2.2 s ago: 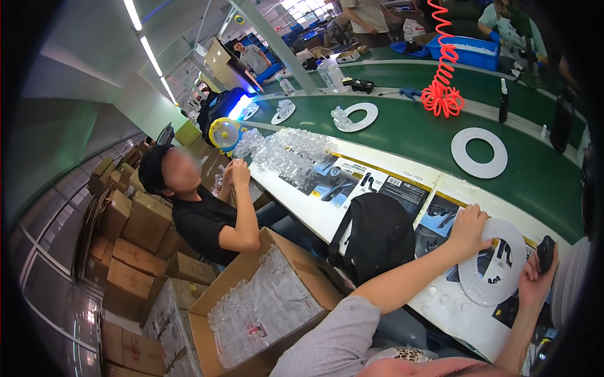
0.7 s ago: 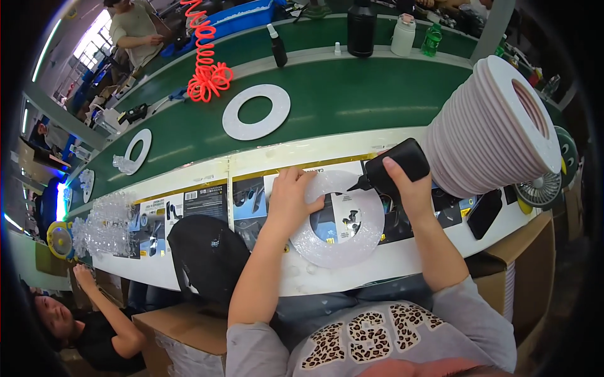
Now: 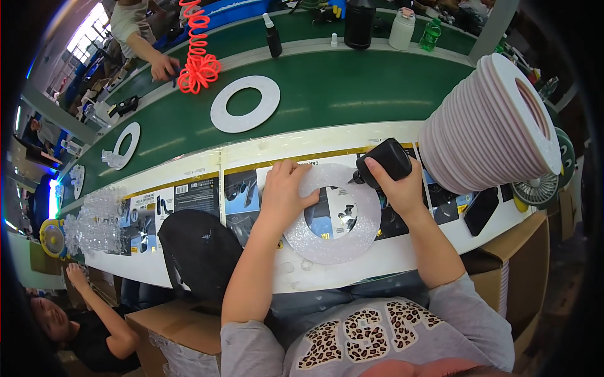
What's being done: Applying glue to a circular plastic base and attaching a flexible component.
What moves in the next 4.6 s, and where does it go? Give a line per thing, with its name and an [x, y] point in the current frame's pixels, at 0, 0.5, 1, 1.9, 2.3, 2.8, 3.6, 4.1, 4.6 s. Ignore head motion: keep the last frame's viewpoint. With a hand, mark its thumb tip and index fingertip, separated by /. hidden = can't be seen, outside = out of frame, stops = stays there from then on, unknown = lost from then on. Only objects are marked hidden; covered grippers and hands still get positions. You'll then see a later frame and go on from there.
white plastic ring: [331, 213] [332, 214] [332, 213] [332, 214] [332, 214] [335, 218] [339, 225] stops

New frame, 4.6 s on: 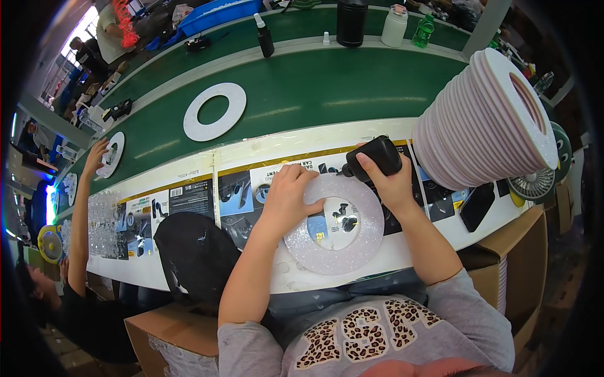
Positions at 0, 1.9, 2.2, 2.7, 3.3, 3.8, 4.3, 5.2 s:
black glue bottle: [373, 159] [368, 168] [367, 168] [380, 161] [363, 175] [363, 175] [369, 170] [364, 167]
right hand: [358, 158]/[360, 153] [353, 171]/[353, 161] [353, 171]/[353, 163] [369, 156]/[366, 149] [349, 177]/[347, 166] [348, 176]/[347, 168] [355, 171]/[353, 161] [351, 168]/[350, 155]

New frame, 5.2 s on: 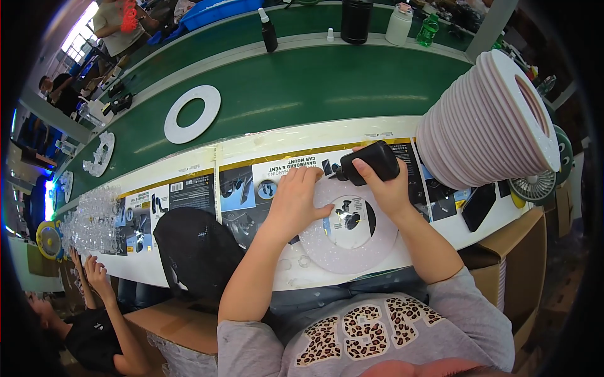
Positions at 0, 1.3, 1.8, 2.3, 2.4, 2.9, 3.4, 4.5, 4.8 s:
black glue bottle: [368, 164] [361, 170] [360, 170] [370, 169] [367, 170] [365, 172] [365, 171] [353, 183] [354, 183]
right hand: [355, 164]/[354, 152] [349, 172]/[347, 159] [349, 171]/[347, 160] [356, 169]/[355, 159] [354, 170]/[353, 160] [352, 173]/[350, 165] [353, 172]/[351, 164] [341, 185]/[338, 174] [342, 185]/[338, 175]

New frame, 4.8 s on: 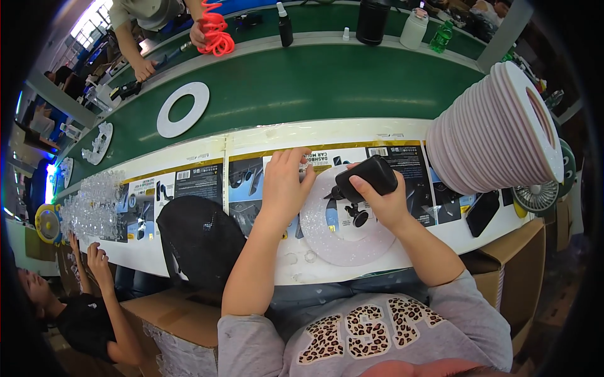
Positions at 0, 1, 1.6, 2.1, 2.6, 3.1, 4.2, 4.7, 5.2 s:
black glue bottle: [364, 180] [387, 151] [401, 145] [378, 157] [376, 158] [377, 157] [366, 164] [366, 164] [374, 162]
left hand: [309, 168]/[307, 155] [325, 215]/[302, 188] [333, 189]/[324, 157] [297, 163]/[290, 141] [299, 164]/[295, 145] stops
right hand: [353, 181]/[349, 171] [393, 137]/[388, 137] [403, 134]/[396, 131] [368, 156]/[365, 148] [366, 157]/[364, 147] [366, 155]/[364, 146] [355, 165]/[354, 153] [356, 165]/[355, 154] [363, 162]/[361, 151]

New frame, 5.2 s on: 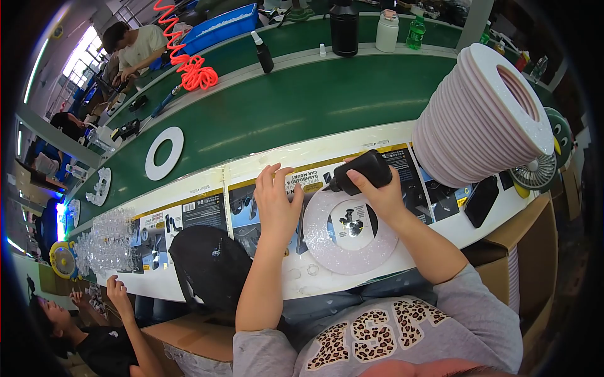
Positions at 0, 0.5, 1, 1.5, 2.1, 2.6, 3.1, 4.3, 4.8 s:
black glue bottle: [361, 173] [361, 177] [362, 179] [360, 174] [374, 149] [378, 145] [386, 138] [366, 141] [367, 138]
white plastic ring: [351, 225] [351, 225] [351, 225] [351, 225] [351, 225] [347, 224] [304, 155] [259, 116] [259, 116]
left hand: [296, 187]/[290, 171] [296, 185]/[289, 171] [297, 187]/[291, 172] [295, 186]/[289, 171] [339, 253]/[340, 227] [341, 275]/[349, 247] [308, 201]/[310, 171] [503, 154]/[527, 102] [500, 153]/[518, 113]
right hand: [350, 176]/[347, 165] [349, 181]/[347, 174] [348, 180]/[350, 181] [350, 174]/[349, 172] [384, 132]/[383, 152] [387, 130]/[384, 150] [399, 125]/[395, 143] [376, 128]/[372, 144] [375, 126]/[369, 144]

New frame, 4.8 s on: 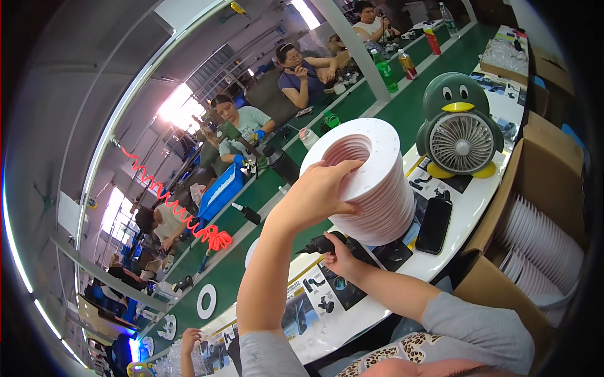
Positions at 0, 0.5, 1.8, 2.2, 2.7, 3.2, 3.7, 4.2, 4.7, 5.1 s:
black glue bottle: [324, 243] [323, 245] [318, 240] [313, 244] [315, 244] [318, 241] [338, 250] [339, 254] [334, 253] [323, 254]
white plastic ring: [350, 158] [321, 152] [310, 298] [312, 298] [312, 302] [313, 304] [317, 302] stops
left hand: [358, 213]/[359, 165] [332, 216]/[330, 159] [333, 327]/[317, 301] [335, 328]/[321, 303] [333, 330]/[321, 308] [288, 289]/[280, 281] [292, 286]/[285, 279] [292, 286]/[286, 279] [291, 286]/[286, 278] [302, 289]/[290, 278]
right hand: [325, 232]/[329, 245] [324, 234]/[327, 244] [325, 227]/[318, 235] [322, 231]/[311, 237] [320, 233]/[315, 238] [326, 230]/[318, 235] [337, 232]/[334, 239] [336, 234]/[335, 242] [332, 234]/[331, 239] [321, 236]/[317, 242]

